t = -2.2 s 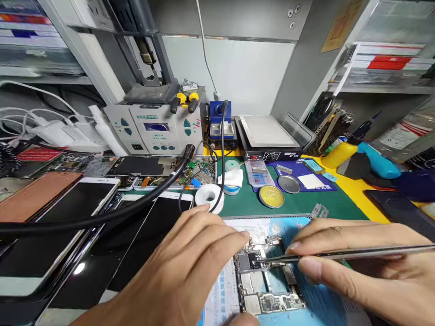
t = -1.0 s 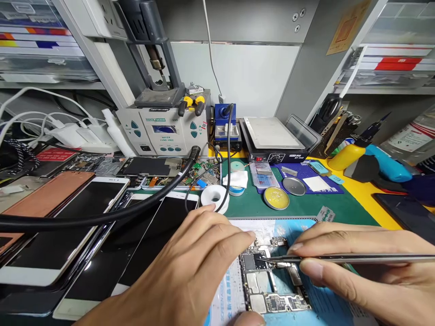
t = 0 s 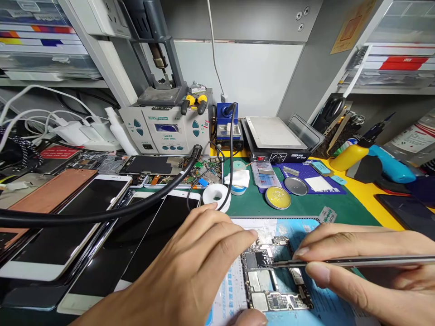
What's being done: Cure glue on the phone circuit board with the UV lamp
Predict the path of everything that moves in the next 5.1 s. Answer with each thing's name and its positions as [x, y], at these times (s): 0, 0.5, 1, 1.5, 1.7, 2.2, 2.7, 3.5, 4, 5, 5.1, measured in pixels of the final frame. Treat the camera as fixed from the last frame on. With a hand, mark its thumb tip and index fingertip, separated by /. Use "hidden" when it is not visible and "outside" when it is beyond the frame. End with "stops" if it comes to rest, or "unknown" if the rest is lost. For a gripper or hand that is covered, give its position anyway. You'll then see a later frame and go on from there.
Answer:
left hand: [275, 296]/[270, 225] [247, 293]/[261, 242] [242, 300]/[263, 244] [239, 296]/[258, 243] [240, 294]/[259, 243] [248, 295]/[259, 243] [241, 294]/[256, 240] [249, 299]/[260, 244] [256, 300]/[259, 241] unknown
right hand: [290, 262]/[286, 253] [298, 268]/[297, 265] [300, 275]/[299, 277] [297, 272]/[298, 277] [302, 269]/[302, 274] [280, 256]/[280, 246] [304, 264]/[307, 264] [302, 262]/[310, 270] [302, 256]/[306, 256] [297, 256]/[299, 257] [291, 257]/[293, 259]

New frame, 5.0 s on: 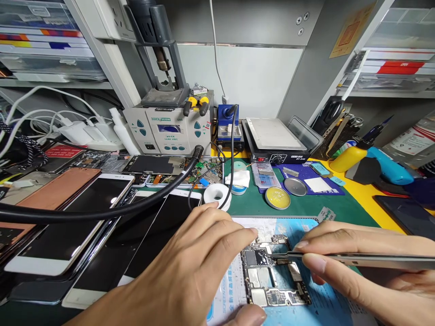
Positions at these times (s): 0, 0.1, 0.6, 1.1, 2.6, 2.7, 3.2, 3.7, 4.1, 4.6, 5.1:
metal tweezers: [358, 260] [357, 262] [352, 267] [349, 265] [351, 261] [351, 259] [356, 259] [359, 259] [359, 253] [363, 249] [365, 249]
right hand: [295, 253]/[297, 254] [289, 254]/[291, 256] [290, 260]/[290, 265] [300, 268]/[296, 264] [300, 266]/[294, 256] [299, 264]/[294, 256] [298, 261]/[301, 261] [300, 253]/[304, 257] [304, 255]/[310, 256] [302, 250]/[309, 261] [301, 247]/[310, 265]

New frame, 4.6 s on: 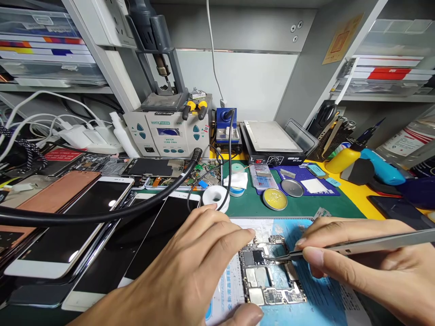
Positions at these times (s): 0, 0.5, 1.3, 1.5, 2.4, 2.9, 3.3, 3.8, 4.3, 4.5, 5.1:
metal tweezers: [355, 247] [356, 247] [355, 246] [354, 246] [354, 249] [352, 234] [340, 222] [340, 224] [336, 220] [336, 219] [340, 224]
left hand: [252, 296]/[257, 240] [252, 291]/[255, 238] [255, 294]/[262, 236] [252, 295]/[256, 242] [263, 294]/[269, 229] [257, 292]/[265, 232] [252, 291]/[260, 238] [261, 292]/[267, 227] [251, 293]/[257, 241] [250, 297]/[256, 244] [252, 292]/[258, 239]
right hand: [297, 249]/[304, 260] [297, 246]/[305, 264] [299, 251]/[306, 264] [299, 250]/[301, 257] [282, 224]/[289, 230] [297, 237]/[302, 243] [288, 236]/[307, 255] [287, 240]/[309, 258] [294, 235]/[303, 252] [294, 233]/[304, 250] [292, 243]/[307, 250]

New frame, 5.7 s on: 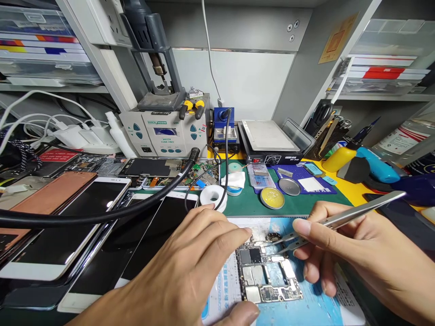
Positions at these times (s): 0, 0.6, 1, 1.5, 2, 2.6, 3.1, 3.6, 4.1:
metal tweezers: [336, 220] [337, 221] [336, 219] [336, 218] [345, 223] [345, 230] [343, 242] [342, 244] [341, 247]
right hand: [291, 241]/[305, 251] [289, 241]/[308, 252] [290, 237]/[306, 248] [291, 237]/[306, 247] [299, 244]/[305, 246] [295, 246]/[297, 245] [296, 258]/[294, 251] [292, 253]/[299, 260] [296, 260]/[301, 265]

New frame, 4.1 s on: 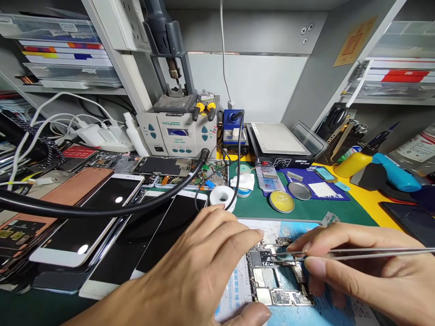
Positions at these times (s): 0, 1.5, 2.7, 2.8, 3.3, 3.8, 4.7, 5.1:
metal tweezers: [357, 254] [414, 201] [388, 185] [386, 185] [371, 192] [360, 191] [421, 170] [392, 244]
phone circuit board: [279, 273] [275, 269] [283, 258] [283, 261] [283, 262] [287, 269] [282, 264] [282, 264]
left hand: [253, 298]/[265, 243] [245, 281]/[266, 237] [261, 275]/[274, 231] [264, 283]/[276, 237] [259, 285]/[275, 239] [253, 287]/[281, 244] [256, 270]/[268, 231] [401, 246]/[324, 249]
right hand: [308, 265]/[313, 270] [366, 213]/[347, 207] [338, 181]/[345, 197] [337, 180]/[342, 197] [323, 186]/[333, 203] [320, 182]/[331, 198] [369, 154]/[353, 163] [343, 210]/[329, 197]

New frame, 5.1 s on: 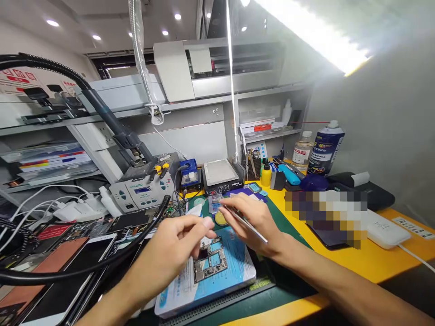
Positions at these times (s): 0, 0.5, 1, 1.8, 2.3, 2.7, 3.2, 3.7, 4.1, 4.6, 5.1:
metal tweezers: [243, 222] [239, 236] [192, 200] [181, 203] [181, 203] [181, 204] [183, 205] [184, 206] [186, 208] [188, 209] [189, 209]
left hand: [213, 221]/[214, 237] [258, 236]/[253, 261] [207, 207]/[204, 225] [191, 207]/[194, 228] [192, 208]/[196, 230] [191, 209]/[194, 231] [193, 211]/[196, 233] [194, 211]/[197, 233] [195, 212]/[199, 236] [195, 213]/[200, 235] [198, 215]/[202, 236]
right hand: [218, 213]/[218, 207] [218, 221]/[218, 213] [254, 215]/[253, 209] [257, 223]/[256, 217] [258, 223]/[258, 217] [257, 226]/[256, 218] [252, 226]/[253, 218] [258, 222]/[259, 216] [259, 222]/[261, 217] [258, 224]/[262, 221] [258, 224]/[261, 221]

